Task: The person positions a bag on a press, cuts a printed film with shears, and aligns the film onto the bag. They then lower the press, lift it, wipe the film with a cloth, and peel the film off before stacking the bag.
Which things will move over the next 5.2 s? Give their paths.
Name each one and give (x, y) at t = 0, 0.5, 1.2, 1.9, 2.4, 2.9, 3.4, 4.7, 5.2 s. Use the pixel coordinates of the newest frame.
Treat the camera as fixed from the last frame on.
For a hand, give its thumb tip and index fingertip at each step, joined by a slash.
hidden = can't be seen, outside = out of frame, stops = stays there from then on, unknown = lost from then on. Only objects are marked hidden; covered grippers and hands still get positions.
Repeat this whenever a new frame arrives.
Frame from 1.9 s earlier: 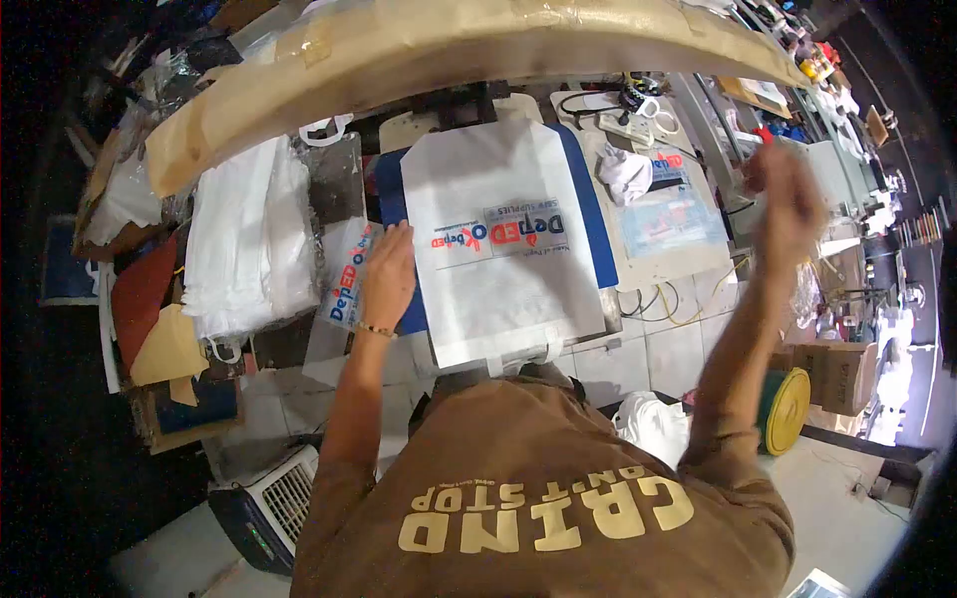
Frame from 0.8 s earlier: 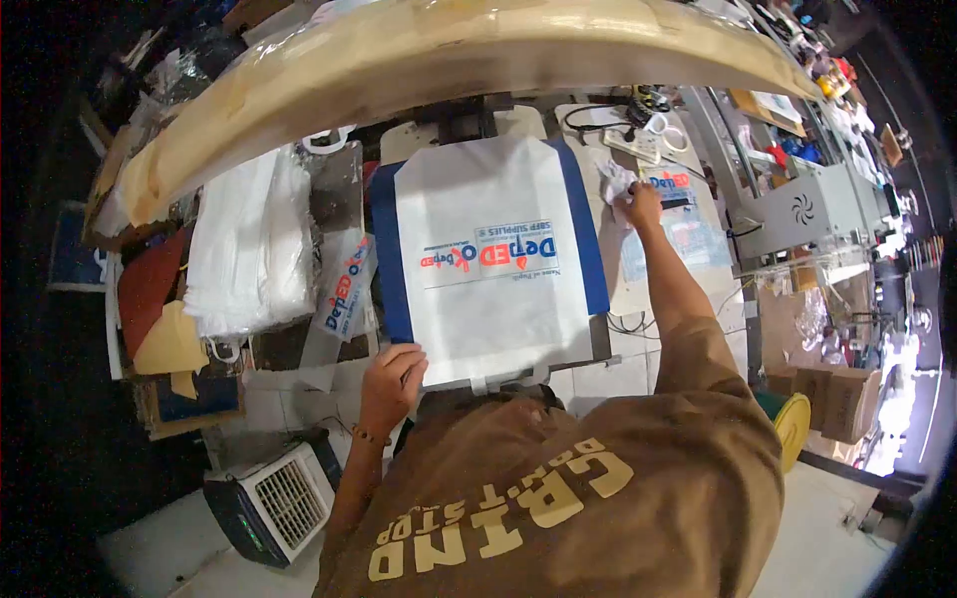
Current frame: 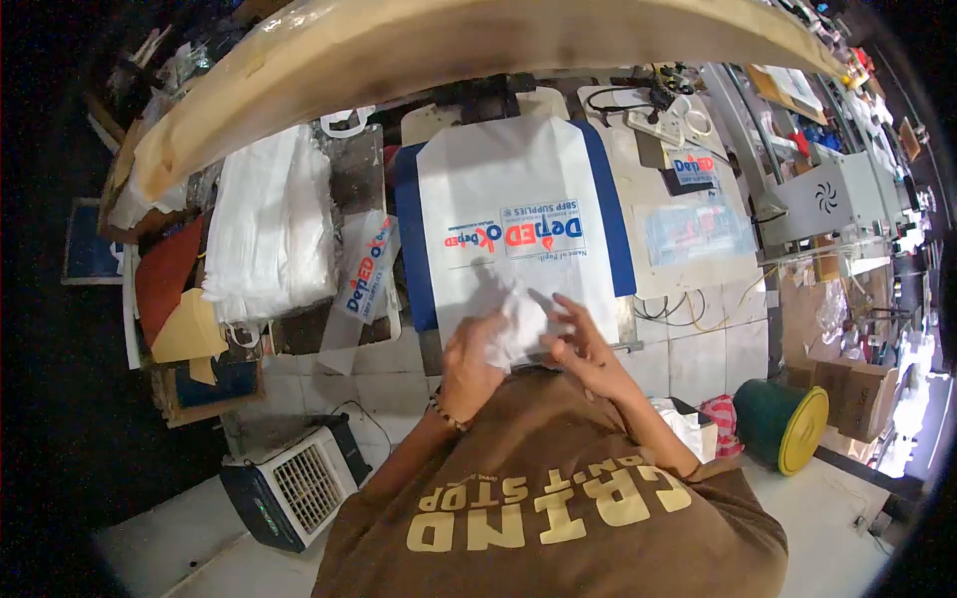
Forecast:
crumpled white cloth: (517, 324) (510, 349) (481, 238) (498, 236) (472, 234) (489, 245) (491, 224) (481, 244) (472, 224)
left hand: (503, 339)/(503, 312) (524, 368)/(506, 314) (471, 250)/(486, 229) (486, 244)/(504, 223) (469, 241)/(477, 224) (478, 253)/(491, 235) (483, 237)/(490, 218) (461, 253)/(475, 233) (472, 234)/(480, 217)
right hand: (550, 333)/(559, 297) (508, 305)/(503, 303) (532, 292)/(538, 265) (534, 291)/(532, 257) stops

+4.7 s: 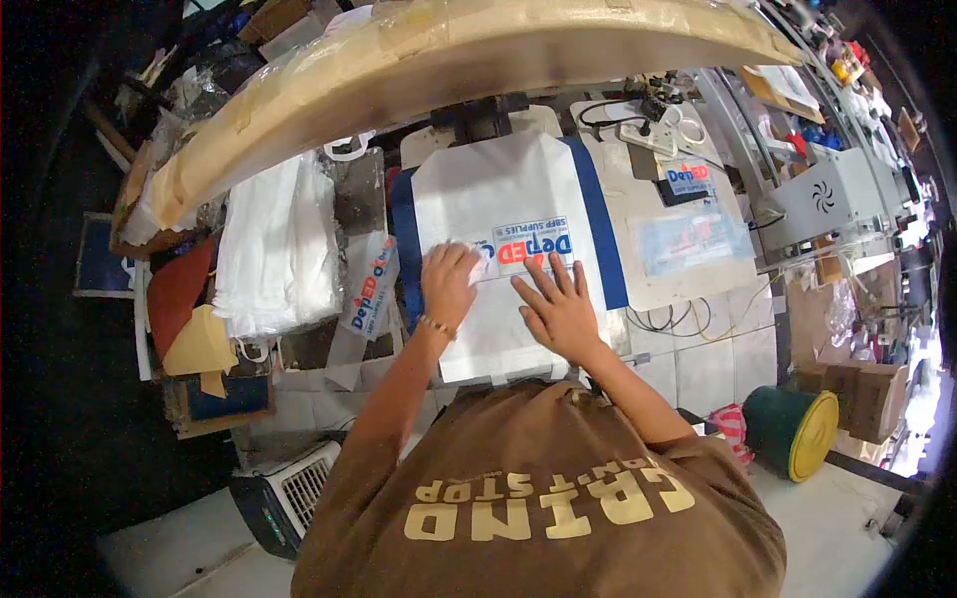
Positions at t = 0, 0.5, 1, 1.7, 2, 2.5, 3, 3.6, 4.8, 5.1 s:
crumpled white cloth: (473, 263) (463, 244) (452, 279) (508, 289) (522, 317) stops
left hand: (456, 272)/(468, 252) (466, 253)/(472, 236) (453, 278)/(459, 262) (508, 301)/(504, 280) (464, 278)/(456, 263) (441, 250)/(438, 246) (457, 271)/(458, 269) (483, 235)/(492, 223) (470, 248)/(472, 231) (475, 245)/(481, 223)

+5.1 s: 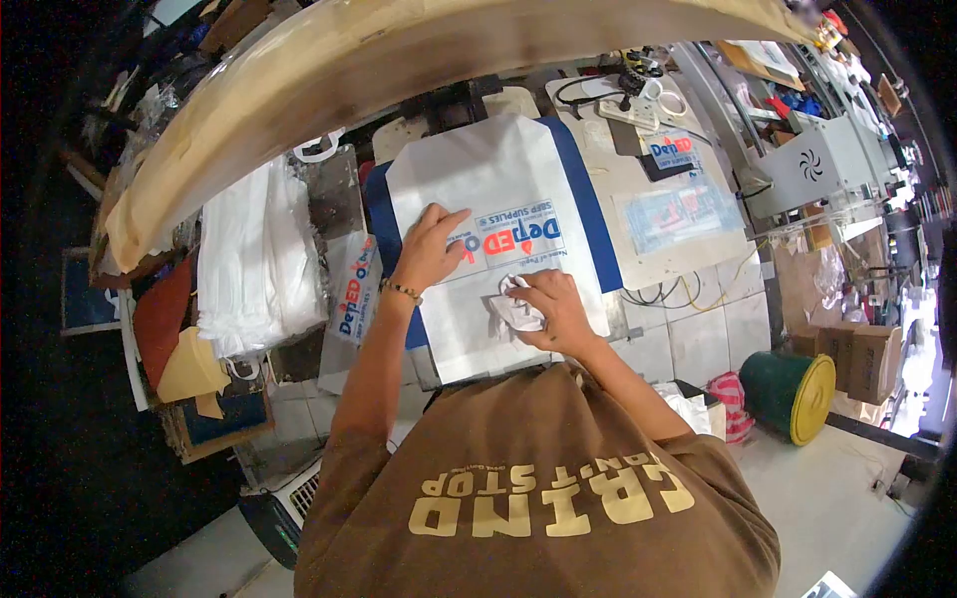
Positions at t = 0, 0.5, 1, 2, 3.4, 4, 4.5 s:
crumpled white cloth: (516, 309) (516, 310) (517, 309) (494, 315) stops
left hand: (459, 238)/(464, 214) (444, 243)/(443, 241) (445, 240)/(444, 239) (459, 226)/(465, 222) (443, 238)/(439, 234) (435, 225)/(433, 224) (440, 239)/(436, 224)
right hand: (518, 324)/(513, 292) (519, 324)/(514, 290) (519, 324)/(513, 291) (495, 325)/(492, 293) stops

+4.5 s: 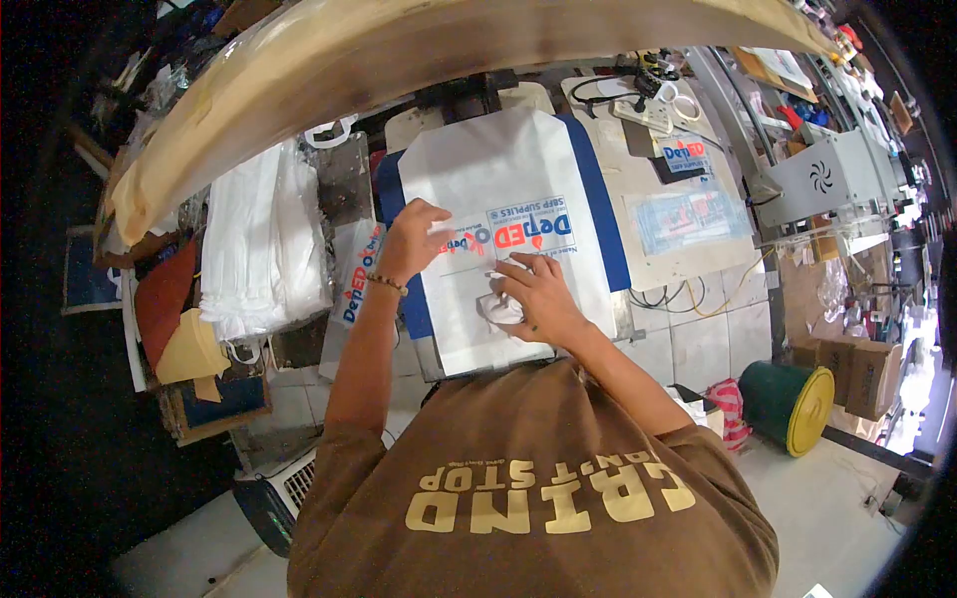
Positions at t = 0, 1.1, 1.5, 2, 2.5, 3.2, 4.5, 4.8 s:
crumpled white cloth: (501, 308) (504, 305) (503, 303) (505, 305) (504, 304) (505, 304) (520, 302) (550, 299)
small clear transfer film: (462, 239) (465, 248) (467, 248) (472, 242) (466, 249) (466, 262) (426, 325) (386, 387)
left hand: (450, 230)/(447, 214) (444, 248)/(448, 245) (446, 252)/(451, 246) (458, 229)/(467, 221) (443, 252)/(451, 250) (447, 271)/(453, 269) (404, 323)/(402, 319) (379, 351)/(379, 349)
right hand: (504, 318)/(500, 285) (509, 313)/(503, 283) (507, 314)/(503, 284) (507, 314)/(504, 283) (505, 313)/(505, 283) (506, 313)/(503, 283) (517, 316)/(512, 284) (534, 308)/(537, 284)

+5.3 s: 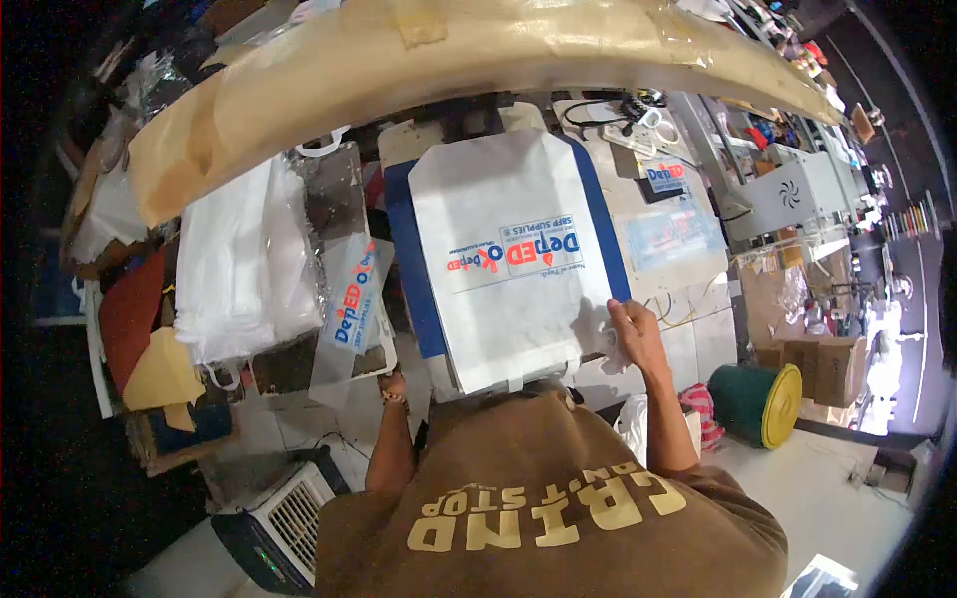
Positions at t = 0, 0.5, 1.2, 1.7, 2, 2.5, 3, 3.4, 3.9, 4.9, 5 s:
white tote bag with DepED print: (505, 256) (505, 256) (505, 256) (505, 256) (505, 256) (520, 263) (639, 350) (727, 484) (687, 501) (656, 474) (656, 474)
crumpled white cloth: (615, 351) (610, 362) (611, 367) (610, 362) (614, 356) (610, 358) (657, 459) (640, 520) (620, 472) (599, 479) (602, 482)
left hand: (403, 359)/(403, 355) (454, 289)/(443, 268) (457, 273)/(461, 256) (447, 265)/(450, 249) (452, 262)/(449, 242) (438, 264)/(418, 238) (545, 385)/(526, 354) (692, 437)/(708, 418) (695, 451)/(709, 454) (653, 456)/(665, 448) (640, 472)/(653, 459)
right hand: (613, 303)/(613, 315) (599, 324)/(618, 310) (601, 327)/(617, 318) (602, 325)/(618, 317) (604, 324)/(617, 318) (604, 322)/(611, 313) (663, 423)/(664, 401) (663, 508)/(670, 504) (629, 471)/(623, 470) (619, 474)/(602, 468) (625, 472)/(607, 466)

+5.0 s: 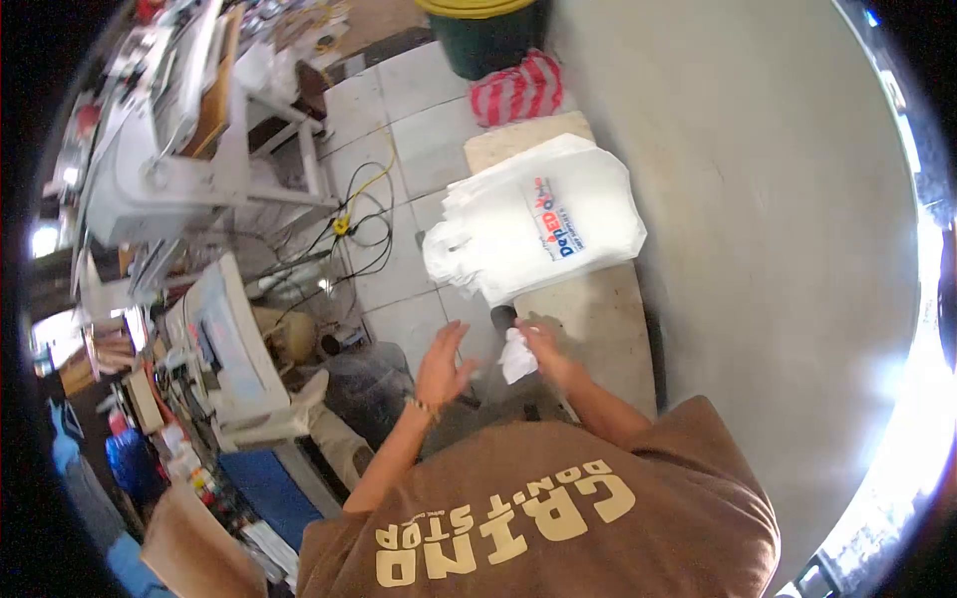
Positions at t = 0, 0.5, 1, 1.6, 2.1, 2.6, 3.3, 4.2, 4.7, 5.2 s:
crumpled white cloth: (517, 356) (377, 493) (388, 582) (365, 557) (365, 577) (378, 557) (367, 578) (370, 568) stops
blank white tote bag: (359, 590) (359, 590) (359, 590) (359, 590) (361, 595) (355, 591) outside (300, 489) (306, 482) (294, 493)
left hand: (475, 354)/(465, 324) (387, 484)/(374, 476) (386, 572)/(382, 573) (370, 543)/(363, 551) (356, 590)/(358, 595) outside outside (358, 545)/(360, 544) (365, 529)/(364, 532) (344, 543)/(345, 545)
right hand: (513, 314)/(514, 321) (356, 449)/(362, 485) outside outside/(423, 596) (402, 567)/(385, 557) (377, 552)/(372, 553) outside/(364, 578) (309, 491)/(314, 487) (306, 476)/(312, 459) (312, 504)/(310, 488)

